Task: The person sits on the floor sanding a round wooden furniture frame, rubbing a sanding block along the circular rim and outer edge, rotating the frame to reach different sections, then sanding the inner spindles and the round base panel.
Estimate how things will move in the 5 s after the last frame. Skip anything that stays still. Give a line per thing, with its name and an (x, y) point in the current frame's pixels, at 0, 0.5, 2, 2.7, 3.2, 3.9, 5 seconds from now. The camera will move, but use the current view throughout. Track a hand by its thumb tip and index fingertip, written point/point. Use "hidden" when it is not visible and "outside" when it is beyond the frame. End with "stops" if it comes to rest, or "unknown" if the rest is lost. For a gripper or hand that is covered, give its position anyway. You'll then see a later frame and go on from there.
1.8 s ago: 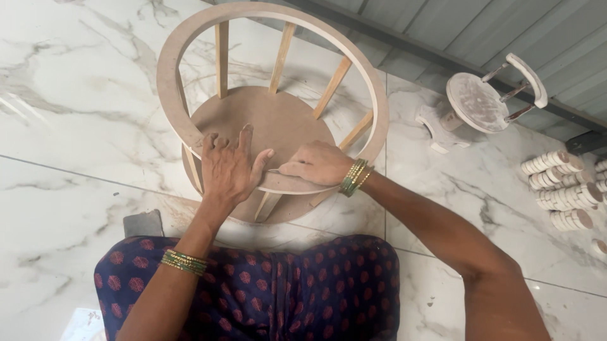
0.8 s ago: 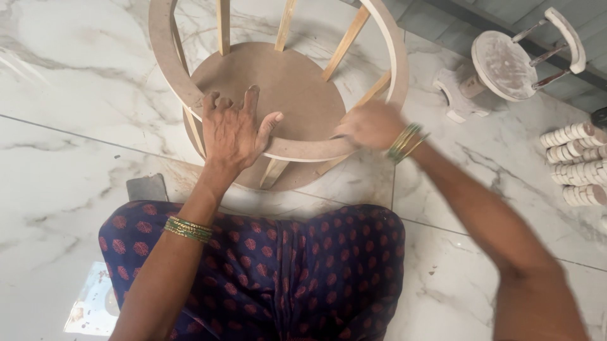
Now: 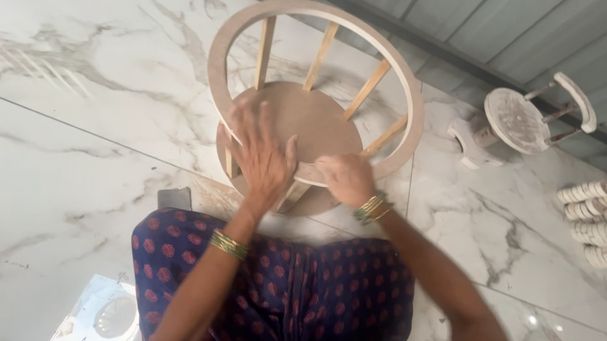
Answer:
round wooden frame with spindles: (305, 112) (305, 108) (305, 126) (317, 129) (302, 121) (307, 125) (308, 127)
worn gray sandpaper piece: hidden hidden (430, 121) hidden hidden (427, 146) (420, 104)
left hand: (297, 140)/(263, 104) (279, 151)/(238, 121) (242, 119)/(219, 81) (362, 186)/(345, 186) (291, 182)/(278, 181) stops
right hand: (325, 164)/(322, 165) (358, 168)/(354, 166) (422, 143)/(425, 146) (381, 172)/(378, 164) (407, 160)/(401, 152) (449, 147)/(421, 150) (434, 114)/(428, 114)

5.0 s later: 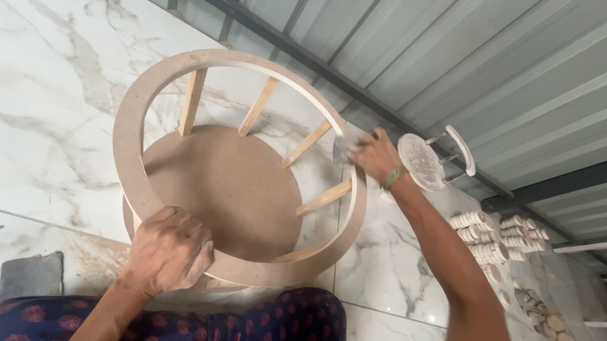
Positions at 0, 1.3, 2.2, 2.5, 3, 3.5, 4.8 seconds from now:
round wooden frame with spindles: (232, 178) (226, 176) (197, 168) (195, 167) (195, 167) stops
worn gray sandpaper piece: (345, 150) (339, 175) (306, 196) (320, 181) (314, 134) (306, 116) (321, 153)
left hand: (207, 245)/(197, 245) (313, 257)/(294, 252) (214, 241)/(183, 258) (265, 252)/(248, 253) (267, 251)/(251, 251) (270, 259)/(257, 250) (265, 258)/(249, 259)
right hand: (357, 160)/(352, 159) (342, 195)/(336, 189) (315, 216)/(313, 208) (321, 194)/(328, 174) (313, 139)/(320, 121) (308, 120)/(310, 101) (320, 156)/(329, 151)

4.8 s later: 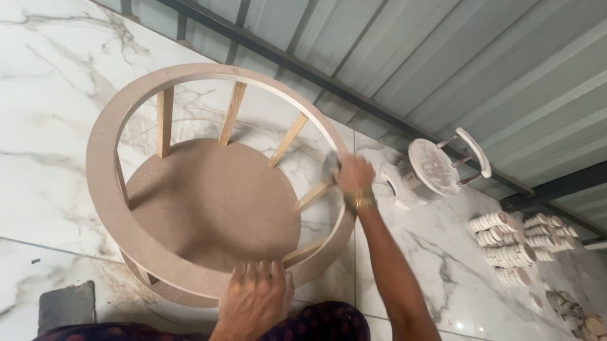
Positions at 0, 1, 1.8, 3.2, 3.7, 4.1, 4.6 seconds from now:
worn gray sandpaper piece: (333, 167) (316, 215) (323, 191) (296, 230) (306, 196) (314, 180) (330, 223)
left hand: (286, 276)/(271, 278) (277, 267)/(262, 275) (239, 300)/(220, 302) (188, 250)/(179, 252) (258, 262)/(231, 277) (257, 265)/(232, 280) (255, 267)/(234, 280)
right hand: (332, 169)/(341, 163) (320, 227)/(322, 201) (320, 200)/(332, 173) (277, 252)/(311, 223) (293, 211)/(317, 179) (308, 189)/(325, 162) (305, 236)/(316, 216)

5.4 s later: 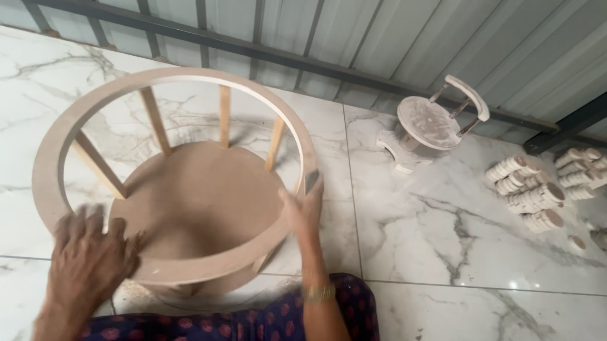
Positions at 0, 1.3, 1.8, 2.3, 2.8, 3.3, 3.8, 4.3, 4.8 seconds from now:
round wooden frame with spindles: (187, 189) (180, 192) (179, 192) (181, 183) stops
worn gray sandpaper piece: (312, 182) (294, 154) (292, 151) (292, 200) (303, 133) (305, 154) (283, 213) (305, 153) (310, 163)
left hand: (151, 238)/(138, 226) (245, 260)/(222, 274) (256, 257)/(237, 272) (188, 250)/(196, 226) (251, 251)/(229, 250) (249, 253)/(227, 251) (254, 251)/(230, 251) stops
right hand: (280, 193)/(320, 173) (278, 162)/(302, 129) (281, 162)/(298, 122) (272, 209)/(307, 180) (291, 138)/(309, 122) (287, 159)/(317, 138) (259, 228)/(274, 182) (276, 152)/(293, 122) (277, 158)/(292, 123)

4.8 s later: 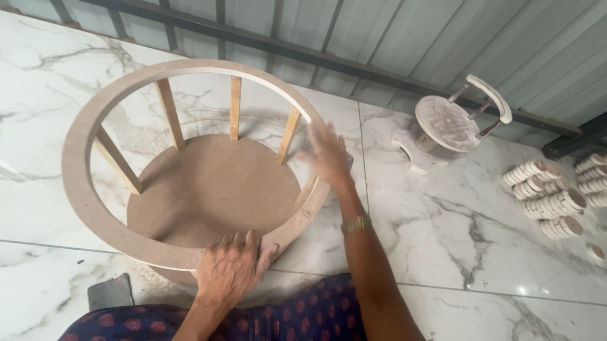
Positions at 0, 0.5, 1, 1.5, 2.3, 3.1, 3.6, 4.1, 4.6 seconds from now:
round wooden frame with spindles: (204, 177) (211, 168) (212, 167) (211, 166) (211, 164) (218, 172) (219, 170) (225, 172) (225, 173)
worn gray sandpaper piece: (327, 161) (329, 152) (330, 143) (323, 181) hidden hidden (301, 220) (341, 157) (344, 208)
left hand: (272, 247)/(250, 248) (169, 216)/(148, 207) (253, 222)/(237, 229) (253, 226)/(236, 234) (251, 231)/(232, 242) (231, 228)/(216, 239) (226, 228)/(214, 240) (223, 225)/(213, 237) (220, 222)/(206, 237)
right hand: (294, 156)/(310, 120) (282, 185)/(315, 161) (300, 135)/(320, 105) (295, 175)/(306, 142) (305, 146)/(323, 110) (311, 150)/(332, 119) (280, 227)/(284, 193) (345, 164)/(336, 151) (349, 209)/(336, 192)

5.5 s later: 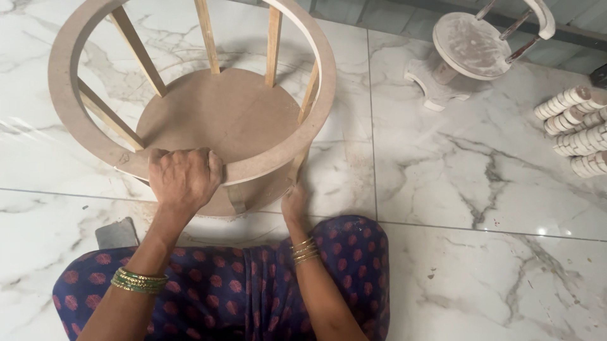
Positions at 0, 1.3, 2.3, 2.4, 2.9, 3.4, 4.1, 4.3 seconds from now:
round wooden frame with spindles: (204, 102) (205, 102) (205, 103) (206, 106) (199, 93) stops
worn gray sandpaper piece: hidden (318, 155) (319, 152) (319, 154) (337, 170) (309, 151) (302, 160) (315, 147)
left hand: (211, 152)/(204, 168) (206, 156)/(200, 172) (205, 157)/(197, 171) (205, 155)/(198, 170) (207, 135)/(195, 147) (218, 127)/(207, 138) (215, 128)/(205, 139) (212, 127)/(201, 133)
right hand: (289, 179)/(292, 167) (314, 159)/(312, 154) (316, 161)/(313, 153) (316, 164)/(315, 151) (342, 178)/(344, 159) (308, 172)/(297, 156) (300, 177)/(289, 163) (310, 166)/(298, 150)

